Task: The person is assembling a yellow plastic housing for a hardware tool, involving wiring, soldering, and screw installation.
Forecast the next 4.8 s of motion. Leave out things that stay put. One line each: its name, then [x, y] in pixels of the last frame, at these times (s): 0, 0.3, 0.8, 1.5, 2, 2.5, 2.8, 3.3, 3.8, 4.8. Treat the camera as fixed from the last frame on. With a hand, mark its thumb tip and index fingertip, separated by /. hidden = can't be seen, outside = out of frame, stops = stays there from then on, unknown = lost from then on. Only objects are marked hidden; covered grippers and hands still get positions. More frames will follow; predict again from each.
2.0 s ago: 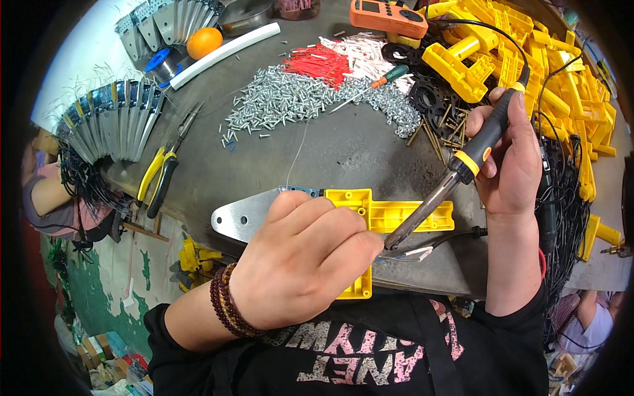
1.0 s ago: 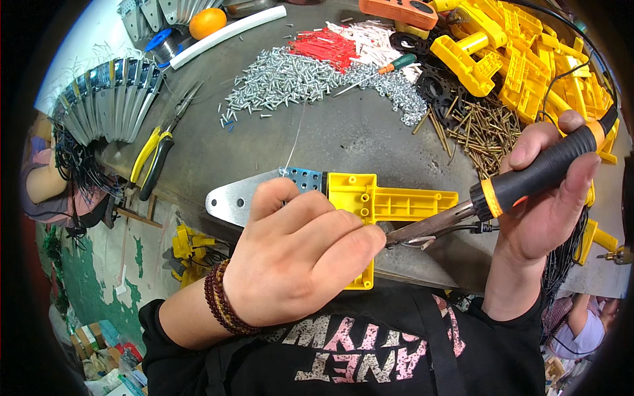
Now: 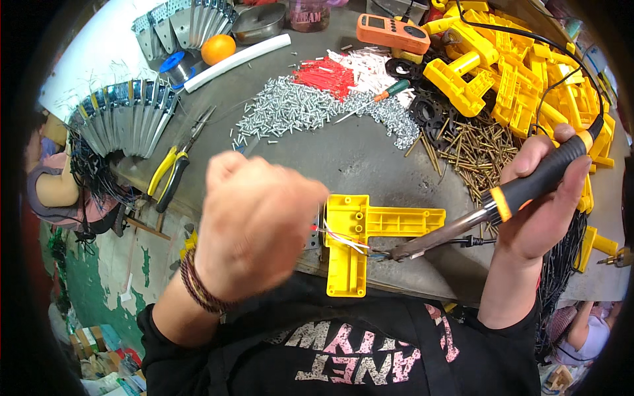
soldering iron: [498, 205] [583, 182] [573, 132] [472, 42] [465, 38] stops
yellow tool housing with metal plate: [346, 223] [346, 223] [346, 223] [346, 223] [351, 222] [340, 223] [343, 221] [341, 227] [347, 240] [376, 240]
yellow housing cover half: [456, 83] [456, 83] [465, 119] [476, 122] stops
green and orange screwdriver: [383, 95] [383, 95] [383, 95] [383, 95] [383, 95] [383, 95] [383, 95] [383, 95] [383, 95] [448, 76]
strand of solder wire: [250, 147] hidden hidden hidden [304, 157] stops
black power cord: [470, 242] [470, 242] [470, 242] [470, 242] [433, 242] [450, 244] [438, 248] [445, 239] [455, 242] [477, 249]
left hand: [302, 208]/[310, 200] [396, 144]/[408, 118] [464, 106]/[465, 90] [371, 247]/[383, 222] [346, 252]/[351, 243] [343, 249]/[341, 239] [343, 252]/[344, 246] [348, 244]/[347, 234] [350, 254]/[353, 239] [371, 241]/[380, 239]
right hand: [589, 164]/[558, 123] [623, 176]/[612, 145] [608, 160]/[597, 145] [489, 61]/[488, 38] [425, 256]/[439, 252] [410, 250]/[413, 238] [400, 253]/[401, 242] [420, 255]/[428, 234] [395, 246]/[404, 234] [461, 89]/[456, 75]

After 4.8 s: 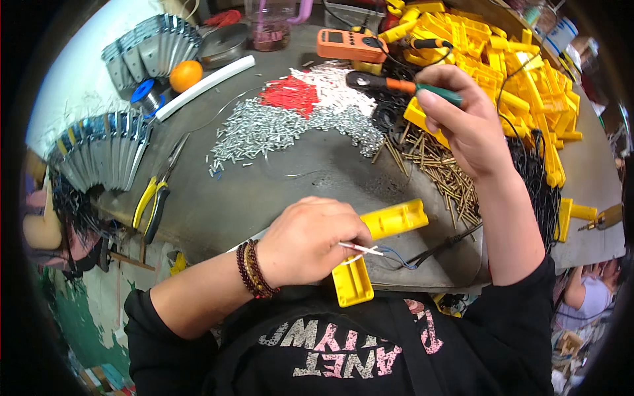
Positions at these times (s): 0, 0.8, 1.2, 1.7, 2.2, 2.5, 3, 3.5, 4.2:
yellow tool housing with metal plate: [357, 243] [361, 230] [360, 230] [361, 232] [358, 233] [356, 234] [346, 237] [332, 232] [330, 234]
green and orange screwdriver: [408, 87] [477, 218] [454, 209] [443, 200] [404, 162] [383, 144] hidden hidden hidden
black power cord: [451, 241] [451, 241] [451, 241] [451, 241] [451, 241] [451, 241] [451, 241] [451, 241] [419, 230]
left hand: [352, 244]/[360, 241] [354, 221]/[363, 205] [355, 220]/[363, 203] [355, 215]/[363, 197] [429, 234]/[442, 158] [399, 213]/[391, 136] [307, 237]/[331, 243] [310, 275]/[327, 205] [342, 292]/[341, 284]
right hand: [421, 97]/[416, 84] [553, 221]/[439, 243] [526, 204]/[422, 241] [494, 194]/[408, 236] [370, 170]/[374, 217] [418, 111]/[376, 116] unknown

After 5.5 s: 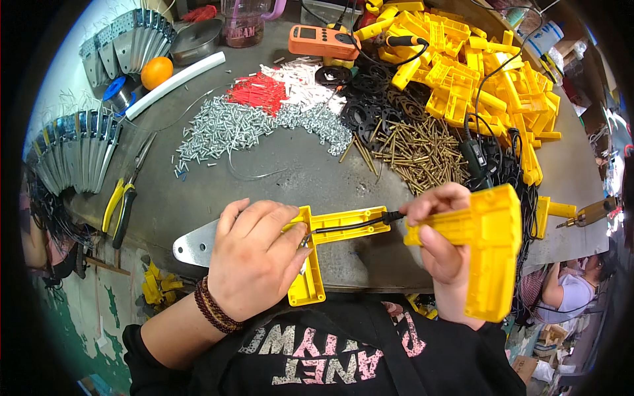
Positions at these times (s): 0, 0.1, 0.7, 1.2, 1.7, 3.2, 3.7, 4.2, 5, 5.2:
yellow tool housing with metal plate: [302, 233] [303, 232] [289, 241] [280, 229] [270, 227] [263, 232] [274, 229] [274, 231] [268, 237] [275, 222]
yellow housing cover half: [485, 233] [481, 224] [307, 240] [304, 232] [364, 213] [368, 213] [373, 214] [366, 213] [291, 240] [298, 229]
left hand: [299, 254]/[300, 233] [300, 255]/[300, 233] [290, 244]/[284, 192] [286, 238]/[287, 195] [347, 245]/[351, 204] [360, 249]/[352, 207] [361, 250]/[352, 208] [358, 244]/[355, 205] [215, 173]/[212, 164] [279, 280]/[280, 270]
right hand: [428, 234]/[440, 189] [416, 224]/[432, 176] [338, 248]/[337, 207] [401, 142]/[394, 135] [386, 113]/[384, 102] outside outside outside [316, 230]/[307, 216] [331, 297]/[324, 286]

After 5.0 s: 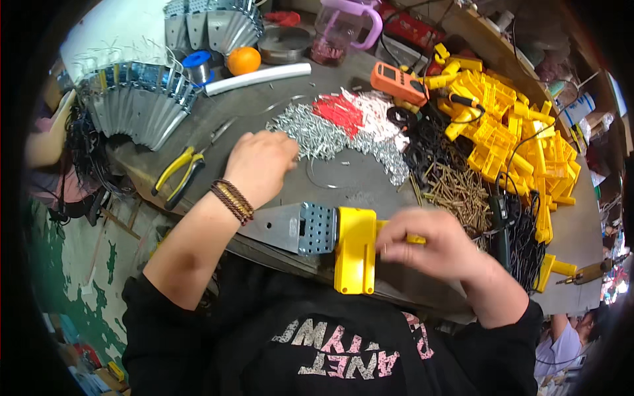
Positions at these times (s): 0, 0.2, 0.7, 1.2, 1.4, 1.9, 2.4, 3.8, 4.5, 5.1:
yellow tool housing with metal plate: [339, 231] [346, 221] [342, 225] [344, 228] [343, 230] [343, 234] [336, 229] [309, 213] [318, 216] [321, 218]
yellow housing cover half: [358, 238] [363, 231] [361, 235] [364, 238] [362, 242] [361, 244] [354, 239] [388, 235] [401, 235] [355, 274]
dark electric screwdriver: [500, 233] [500, 233] [500, 233] [500, 233] [500, 233] [500, 233] [500, 233] [518, 218] [514, 252] [523, 228]
left hand: [293, 167]/[293, 158] [339, 268]/[346, 259] [347, 299]/[343, 286] [353, 303]/[347, 290] [350, 304]/[343, 292] [338, 301]/[342, 282] [291, 156]/[290, 147] [393, 252]/[401, 223] [406, 253]/[417, 223] [403, 254]/[409, 230]
right hand: [380, 234]/[376, 222] [373, 293]/[374, 282] [370, 184]/[369, 170] [370, 196]/[365, 190] [369, 207]/[364, 200] [339, 158]/[340, 151] [347, 159]/[345, 151] [512, 236]/[530, 223] [489, 273]/[495, 232] [485, 253]/[484, 212]

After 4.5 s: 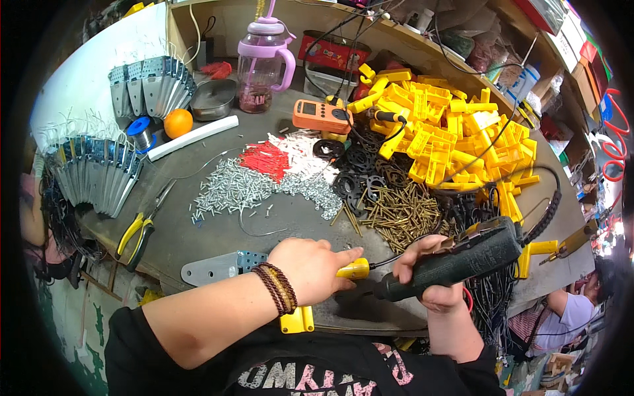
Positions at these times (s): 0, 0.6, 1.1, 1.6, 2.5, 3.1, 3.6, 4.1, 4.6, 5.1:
yellow tool housing with metal plate: [263, 265] [266, 267] [267, 268] [267, 270] [279, 251] [289, 245] [291, 242] [295, 242] [300, 278] [300, 282]
yellow housing cover half: [342, 269] [305, 315] [305, 320] [306, 324] [323, 299] [331, 295] [334, 293] [328, 298] [317, 285] [316, 294]
dark electric screwdriver: [458, 261] [451, 239] [442, 226] [438, 204] [412, 297] [409, 293] [412, 314] [392, 296] [408, 223] [365, 190]
left hand: [348, 286]/[355, 254] [346, 287]/[350, 262] [347, 290]/[348, 261] [343, 287]/[344, 260] [346, 256]/[338, 246] [344, 252]/[341, 248] [346, 253]/[340, 249] [352, 250]/[345, 248] [305, 273]/[295, 262] [308, 277]/[298, 269]
right hand: [430, 292]/[430, 247] [406, 278]/[400, 235] [434, 267]/[404, 229] [425, 234]/[402, 205] [392, 370]/[370, 314] [384, 371]/[355, 321] outside/[348, 339] [356, 374]/[316, 320] [358, 324]/[337, 235] [328, 252]/[302, 211]

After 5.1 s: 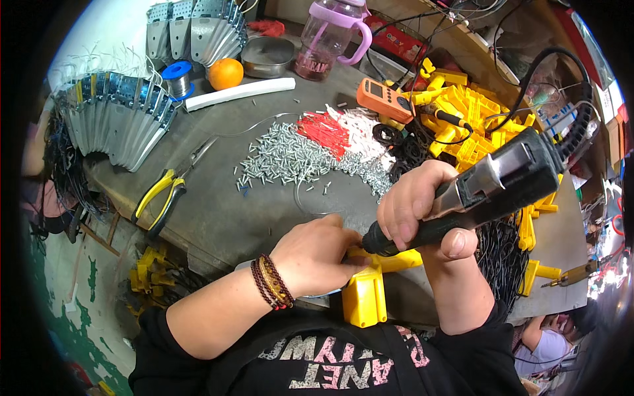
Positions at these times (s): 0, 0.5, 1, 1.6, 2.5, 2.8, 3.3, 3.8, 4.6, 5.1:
yellow tool housing with metal plate: [352, 267] [353, 281] [347, 275] [352, 272] [347, 273] [351, 270] [352, 280] [357, 285] [367, 267] [367, 267]
yellow housing cover half: [368, 282] [365, 297] [363, 287] [368, 285] [364, 283] [368, 281] [366, 288] [374, 293] [383, 277] [383, 277]
dark electric screwdriver: [474, 198] [479, 212] [470, 276] [520, 240] [486, 239] stops
long brass bolt: hidden hidden hidden hidden [393, 295] [386, 283] [383, 285] hidden hidden hidden
long brass bolt: hidden hidden hidden hidden hidden [393, 233] [408, 241] [406, 249] hidden hidden
left hand: [368, 264]/[352, 254] [371, 274]/[365, 262] [337, 296]/[359, 254] [353, 284]/[367, 250] [413, 195]/[414, 189] [394, 248]/[389, 245] [395, 249]/[401, 237] [397, 254]/[407, 240] [363, 319]/[370, 303] [274, 278]/[273, 272]
right hand: [459, 255]/[417, 206] [476, 315]/[429, 251] [512, 271]/[504, 247] [524, 228]/[528, 218] [399, 304]/[403, 294] [393, 293]/[400, 287] [393, 292]/[397, 285] [389, 379]/[371, 368] [408, 375]/[402, 381] [424, 392]/[425, 391]

